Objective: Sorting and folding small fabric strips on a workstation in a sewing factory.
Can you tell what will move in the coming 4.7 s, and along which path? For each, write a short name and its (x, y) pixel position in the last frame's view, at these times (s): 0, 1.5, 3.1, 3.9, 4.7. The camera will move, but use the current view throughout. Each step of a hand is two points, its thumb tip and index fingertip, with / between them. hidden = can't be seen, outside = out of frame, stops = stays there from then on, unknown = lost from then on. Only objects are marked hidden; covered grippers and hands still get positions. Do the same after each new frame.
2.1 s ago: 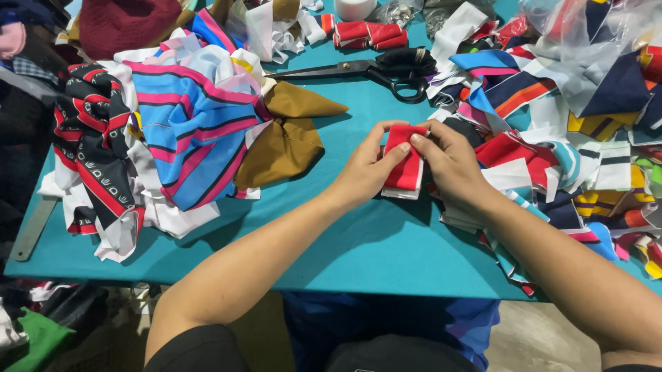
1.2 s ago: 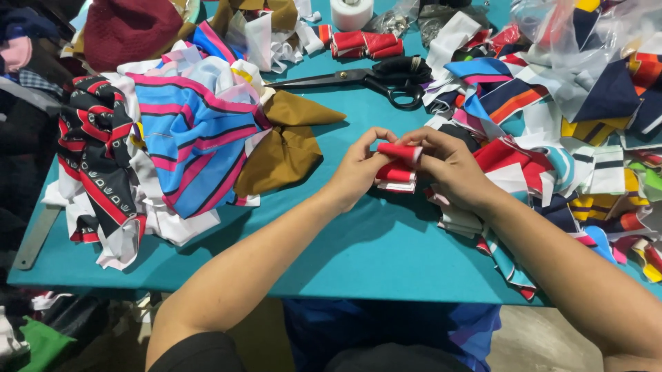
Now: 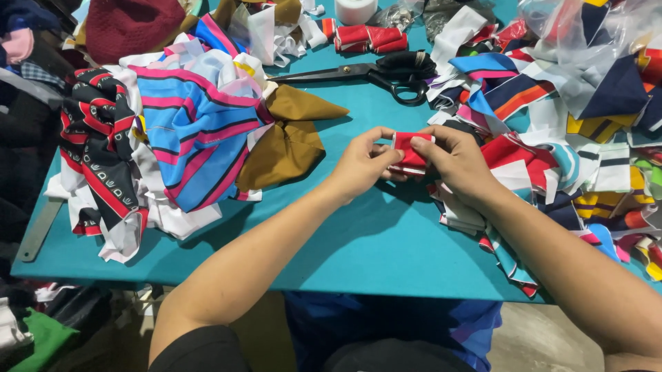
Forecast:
left hand: (401, 154)/(404, 140) (397, 150)/(400, 141) (488, 173)/(487, 169) (492, 178)/(493, 165) (499, 175)/(495, 168)
right hand: (413, 139)/(407, 141) (414, 154)/(399, 149) unknown

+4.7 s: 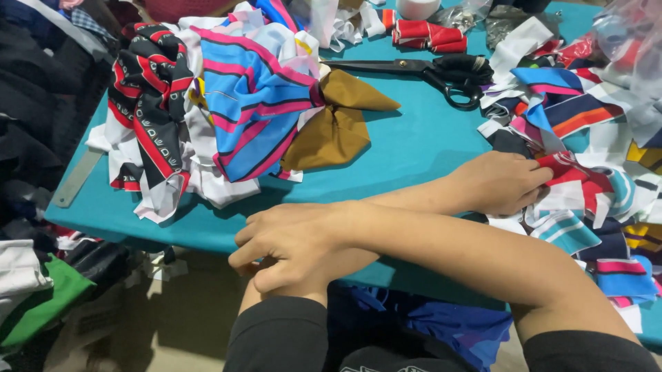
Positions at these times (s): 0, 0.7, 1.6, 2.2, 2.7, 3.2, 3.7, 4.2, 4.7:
navy and orange striped strip with white end: hidden hidden hidden (480, 189) (454, 159) (474, 168) (525, 126) (560, 117) (491, 171)
teal strip with white stripes: (564, 230) (564, 230) (632, 174) outside stops
left hand: (544, 190)/(540, 183) (520, 194)/(535, 176) (506, 222)/(505, 192) (483, 137)/(469, 158) (413, 83)/(413, 96) (473, 180)/(482, 150) (455, 153)/(463, 157) (456, 173)/(444, 176) (479, 165)/(494, 151)
right hand: (264, 281)/(264, 274) (472, 205)/(472, 189) (617, 177)/outside (479, 179)/(478, 127) (456, 182)/(455, 183) (480, 164)/(466, 161) (541, 131)/(522, 139) (586, 122)/(576, 146) (491, 168)/(484, 180)

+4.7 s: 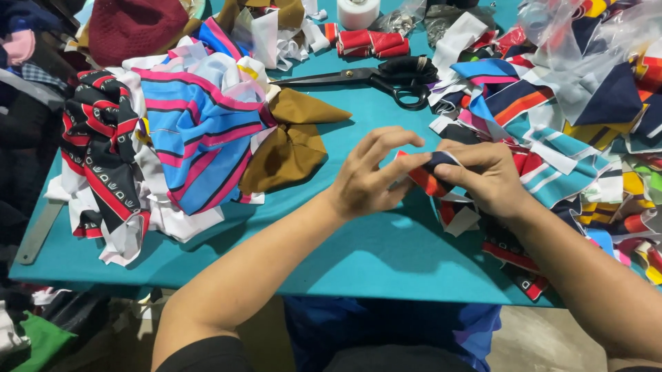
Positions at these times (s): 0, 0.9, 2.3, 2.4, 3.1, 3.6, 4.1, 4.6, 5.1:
navy and orange striped strip with white end: (434, 174) (400, 152) (393, 138) (391, 139) (455, 95) (376, 152) (407, 182) (405, 178) (381, 166)
left hand: (424, 168)/(432, 155) (385, 130)/(378, 134) (347, 111)/(359, 109) (355, 109)/(366, 107) (437, 50)/(457, 36) (316, 136)/(323, 104) (410, 181)/(395, 177) (398, 160)/(392, 164) (430, 203)/(419, 185)
right hand: (435, 171)/(431, 182) (425, 174)/(444, 178) (418, 175)/(416, 164) (414, 178)/(410, 164) (435, 156)/(437, 168) (427, 170)/(424, 164) (415, 174)/(409, 176) (416, 172)/(404, 169) (429, 160)/(416, 156)

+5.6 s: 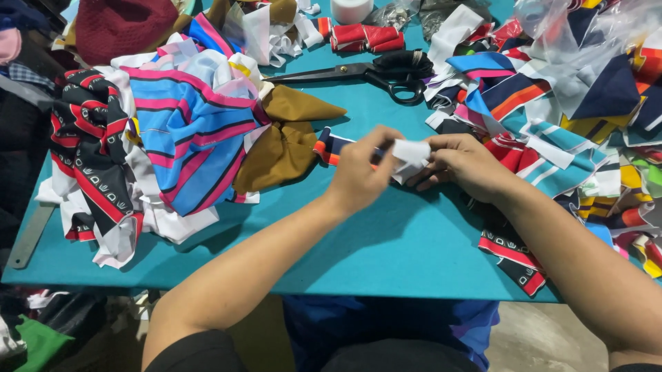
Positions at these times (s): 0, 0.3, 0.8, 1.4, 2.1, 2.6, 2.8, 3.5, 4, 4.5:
navy and orange striped strip with white end: (385, 160) (381, 162) (378, 161) (322, 146) (374, 160) (375, 158) (376, 158) (381, 160) (388, 162) (387, 161)
left hand: (397, 150)/(405, 142) (377, 141)/(391, 136) (403, 155)/(397, 151) (387, 146)/(381, 145) (367, 113)/(374, 121) (366, 119)/(375, 109) (369, 120)/(380, 119) (384, 124)/(380, 137) (402, 137)/(400, 142) (404, 142)/(394, 149)
right hand: (431, 162)/(406, 156) (421, 169)/(406, 159) (403, 178)/(409, 118) (367, 201)/(354, 141) (411, 158)/(412, 157) (413, 160)/(415, 153) (421, 147)/(425, 132) (410, 158)/(417, 137) (407, 160)/(413, 136) (406, 162)/(420, 130)

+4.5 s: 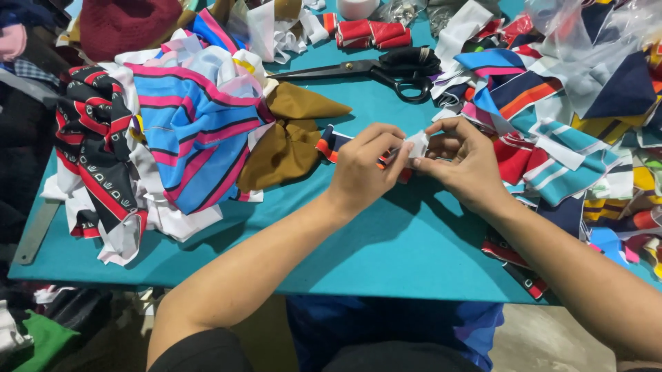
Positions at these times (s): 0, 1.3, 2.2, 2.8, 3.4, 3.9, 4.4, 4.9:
navy and orange striped strip with white end: (393, 160) (390, 161) (402, 150) (420, 143) (422, 157) (420, 167) (413, 170) (375, 184)
left hand: (411, 141)/(401, 149) (426, 159)/(416, 164) (349, 149)/(352, 133) (329, 123)/(338, 120) (341, 174)/(329, 175) (345, 190)/(348, 178) (343, 195)/(355, 171) (332, 189)/(348, 158)
right hand: (412, 161)/(427, 129) (423, 145)/(429, 130) (464, 146)/(467, 120) (510, 128)/(507, 132) (514, 139)/(512, 146) (520, 129)/(506, 128) (489, 118)/(483, 108) (383, 159)/(375, 151)

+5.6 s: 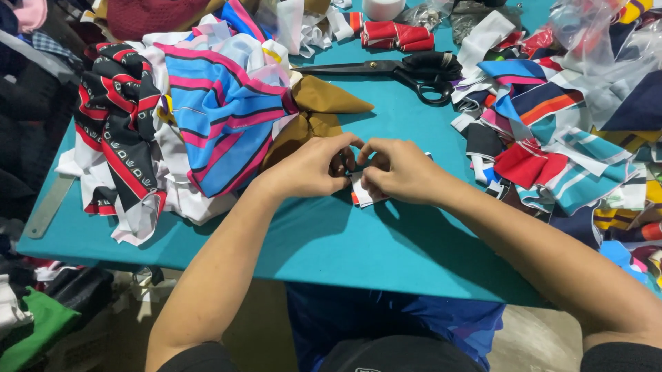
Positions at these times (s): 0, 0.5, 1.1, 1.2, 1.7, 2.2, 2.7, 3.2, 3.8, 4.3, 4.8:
navy and orange striped strip with white end: (372, 188) (395, 178) (400, 178) (399, 178) (403, 178) (435, 173) (432, 168) (426, 171) (434, 162) (434, 164) (426, 177)
left hand: (348, 183)/(367, 150) (371, 194)/(374, 180) (372, 194)/(376, 179) (371, 183)/(372, 170) (387, 173)/(386, 149) (437, 163)/(444, 164) (399, 183)/(403, 176) (391, 178)/(394, 176) (391, 182)/(399, 170) (388, 184)/(397, 187) (437, 151)/(445, 151)
right hand: (370, 172)/(357, 167) (426, 160)/(414, 155) (433, 169)/(426, 148) (436, 154)/(436, 151) (433, 163)/(430, 161) (462, 148)/(456, 143) (462, 145)/(455, 142) (431, 159)/(432, 153) (409, 185)/(411, 185) (405, 192)/(402, 187) (459, 139)/(460, 140)

